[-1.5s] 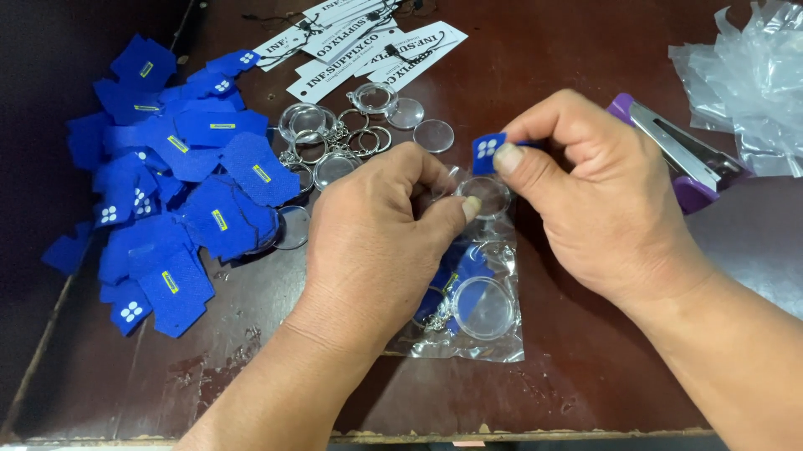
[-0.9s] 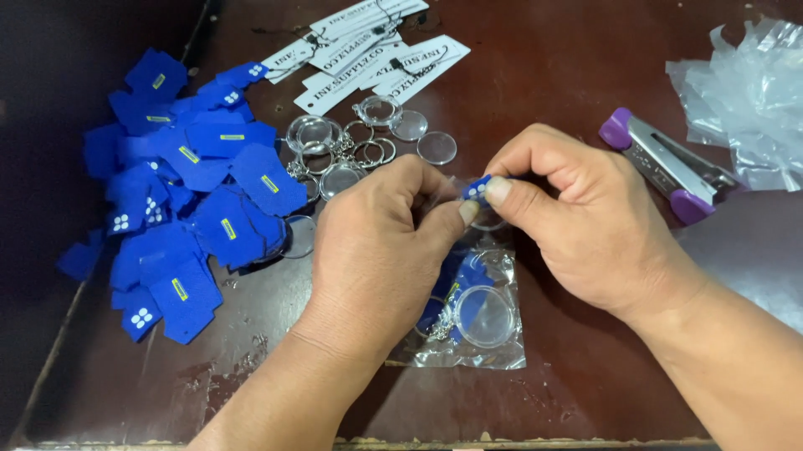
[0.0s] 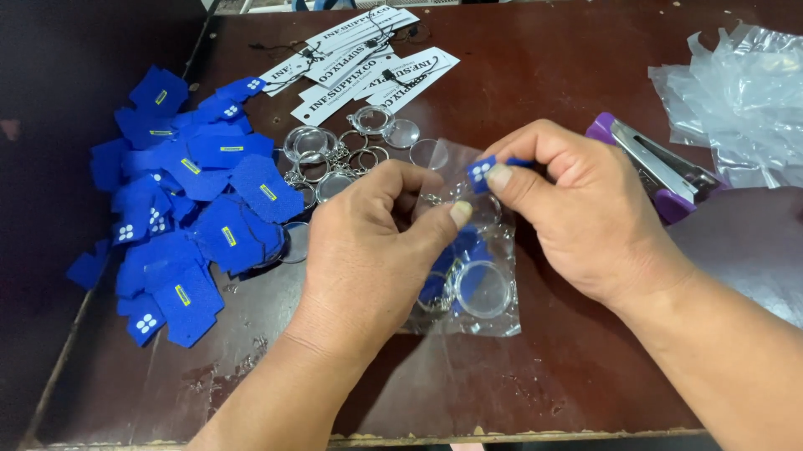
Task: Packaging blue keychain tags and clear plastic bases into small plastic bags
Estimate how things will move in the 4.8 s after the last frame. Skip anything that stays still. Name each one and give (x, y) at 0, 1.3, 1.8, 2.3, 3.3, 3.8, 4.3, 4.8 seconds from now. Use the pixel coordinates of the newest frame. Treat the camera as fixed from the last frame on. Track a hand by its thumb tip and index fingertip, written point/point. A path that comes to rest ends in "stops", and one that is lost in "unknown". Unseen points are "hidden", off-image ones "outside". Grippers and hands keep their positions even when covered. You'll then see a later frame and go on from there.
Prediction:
clear plastic bag with keychain parts: (462, 248) (462, 233) (467, 229) (450, 271) (451, 265) (453, 272) (450, 262) (460, 234)
blue tag with four white dots: (486, 173) (477, 170) (478, 168) (470, 198) (460, 208) (468, 201) (456, 219) (468, 190)
left hand: (460, 208)/(442, 196) (435, 211)/(443, 196) (439, 219)/(448, 198) (439, 192)/(441, 207) (439, 186)/(446, 206) (441, 183)/(445, 201) (440, 178)/(450, 197) (461, 214)/(451, 196)
right hand: (486, 172)/(480, 175) (491, 177)/(478, 173) (494, 177)/(483, 161) (465, 215)/(453, 199) (471, 208)/(473, 205) (471, 219)/(467, 201) (465, 214)/(454, 213) (490, 185)/(469, 178)

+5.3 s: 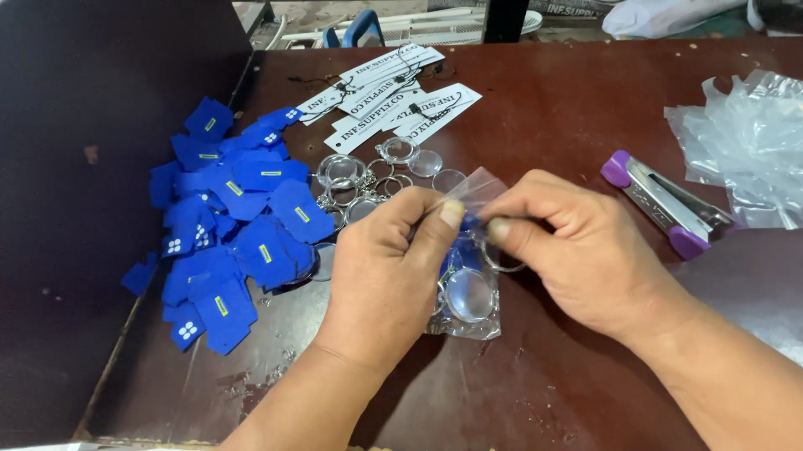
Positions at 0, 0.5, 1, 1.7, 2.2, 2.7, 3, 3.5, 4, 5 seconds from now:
clear plastic bag with keychain parts: (465, 258) (483, 243) (492, 239) (489, 228) (489, 219) (485, 229) (484, 236) (486, 233) (484, 229) (487, 225)
blue tag with four white dots: (470, 223) (500, 211) (510, 211) (512, 211) (515, 209) (512, 227) (515, 243) (509, 240) (508, 237) (512, 232)
left hand: (454, 208)/(459, 232) (452, 206)/(462, 222) (462, 232)/(449, 189) (445, 240)/(444, 192) (429, 229)/(432, 178) (418, 208)/(404, 159) (416, 208)/(408, 165) stops
right hand: (491, 228)/(476, 224) (521, 195)/(509, 210) (529, 211)/(532, 206) (536, 210)/(522, 204) (539, 205)/(538, 206) (539, 222)/(532, 220) (537, 239)/(527, 226) (541, 252)/(513, 239) (540, 257)/(517, 235) (552, 245)/(534, 207)

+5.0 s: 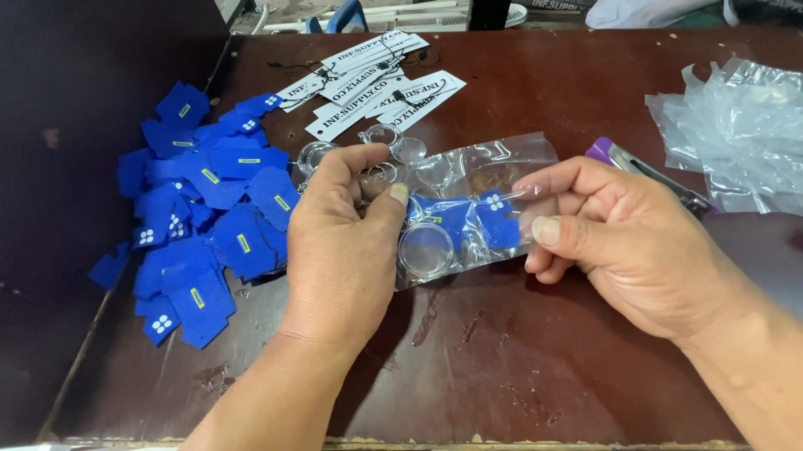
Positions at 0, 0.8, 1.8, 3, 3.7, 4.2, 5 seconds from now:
clear plastic bag with keychain parts: (472, 210) (465, 210) (478, 218) (483, 226) (471, 236) (478, 224) (495, 224)
blue tag with four white dots: (497, 217) (498, 202) (483, 221) (485, 236) (469, 250) (478, 231) (490, 226)
left hand: (394, 191)/(392, 155) (417, 208)/(405, 158) (423, 212)/(418, 163) (456, 214)/(447, 187) (441, 214)/(430, 227) (448, 219)/(437, 223) (461, 232)/(450, 181)
right hand: (536, 230)/(518, 193) (522, 229)/(507, 182) (510, 227)/(509, 221) (528, 213)/(535, 116) (515, 225)/(516, 118) (504, 220)/(497, 219) (513, 210)/(507, 221)

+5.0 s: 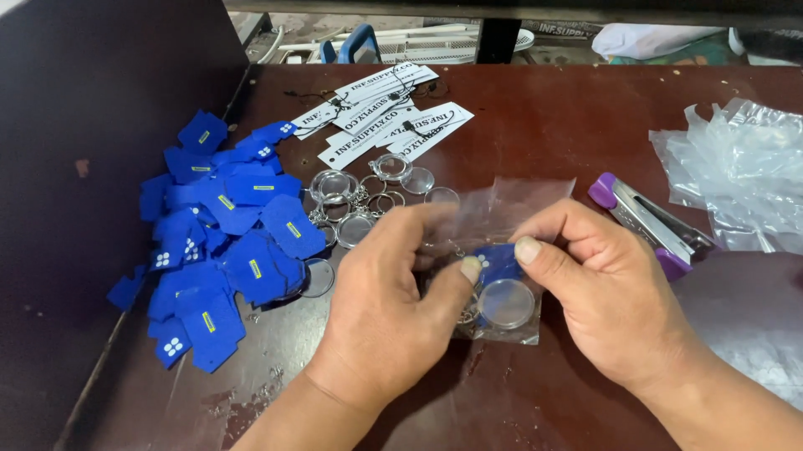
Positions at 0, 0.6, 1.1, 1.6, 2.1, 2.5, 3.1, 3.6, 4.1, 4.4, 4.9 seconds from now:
clear plastic bag with keychain parts: (499, 261) (501, 255) (502, 251) (516, 251) (506, 257) (507, 254) (510, 256) (505, 257) (501, 263) (498, 266) (495, 271)
blue tag with four white dots: (494, 262) (498, 259) (501, 256) (503, 261) (504, 264) (511, 261) (509, 265) (506, 264) (501, 267) (498, 264) (496, 272)
left hand: (467, 268)/(457, 218) (465, 263)/(445, 181) (458, 248)/(433, 184) (496, 286)/(477, 188) (484, 271)/(439, 190) (483, 260)/(447, 201) (490, 253)/(479, 269) (477, 241)/(480, 266) (468, 240)/(470, 272) (463, 253)/(473, 259) (463, 244)/(475, 255)
right hand: (518, 246)/(512, 257) (523, 243)/(515, 251) (529, 239)/(522, 249) (532, 240)/(523, 249) (537, 237)/(523, 262) (541, 235)/(526, 256) (520, 243)/(511, 251) (530, 235)/(518, 245) (535, 235)/(519, 221) (532, 242)/(525, 209) (529, 240)/(520, 221)

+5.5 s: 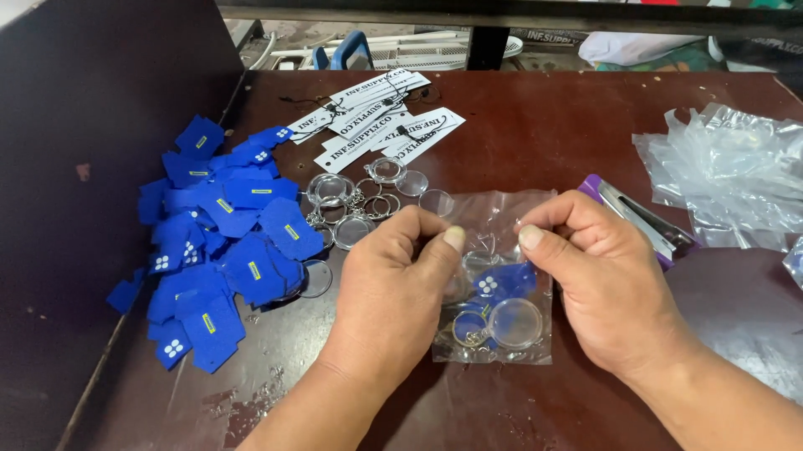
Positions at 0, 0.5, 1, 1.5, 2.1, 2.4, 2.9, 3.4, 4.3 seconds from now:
clear plastic bag with keychain parts: (494, 277) (492, 288) (488, 229) (480, 239) (485, 249) (486, 256) (488, 269) (495, 281) (496, 272)
blue tag with four white dots: (499, 282) (491, 288) (486, 272) (489, 273) (493, 260) (495, 266) (498, 277) (497, 287) (496, 273)
left hand: (458, 234)/(456, 257) (459, 249)/(456, 261) (459, 209)/(455, 226) (461, 209)/(457, 226) (462, 211)/(452, 216) (465, 226)/(457, 229) (452, 218)/(451, 236) (456, 217)/(449, 240) (457, 230)/(452, 236)
right hand: (522, 235)/(521, 236) (537, 232)/(518, 197) (642, 197)/(542, 183) (641, 193)/(536, 185) (520, 235)/(501, 237) (521, 237)/(510, 238) (516, 237)/(504, 234) (507, 253)/(510, 236) (508, 251)/(506, 239)

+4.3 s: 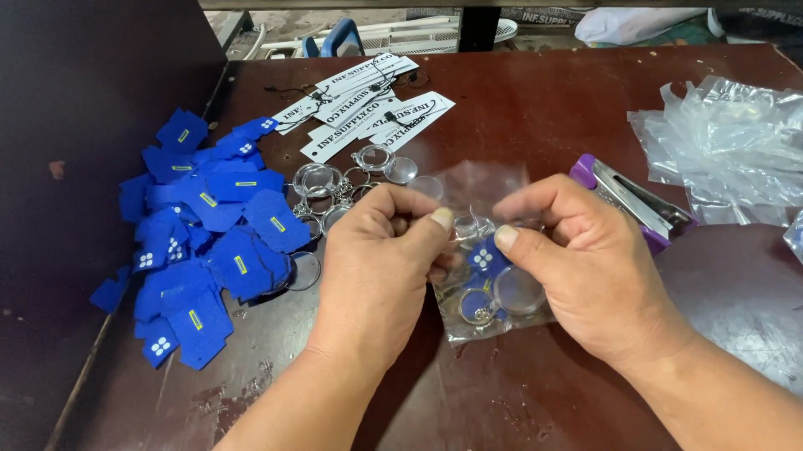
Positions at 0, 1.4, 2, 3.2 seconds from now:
left hand: (446, 214)/(440, 220) (427, 217)/(433, 208) (437, 229)/(426, 207) (407, 199)/(414, 208)

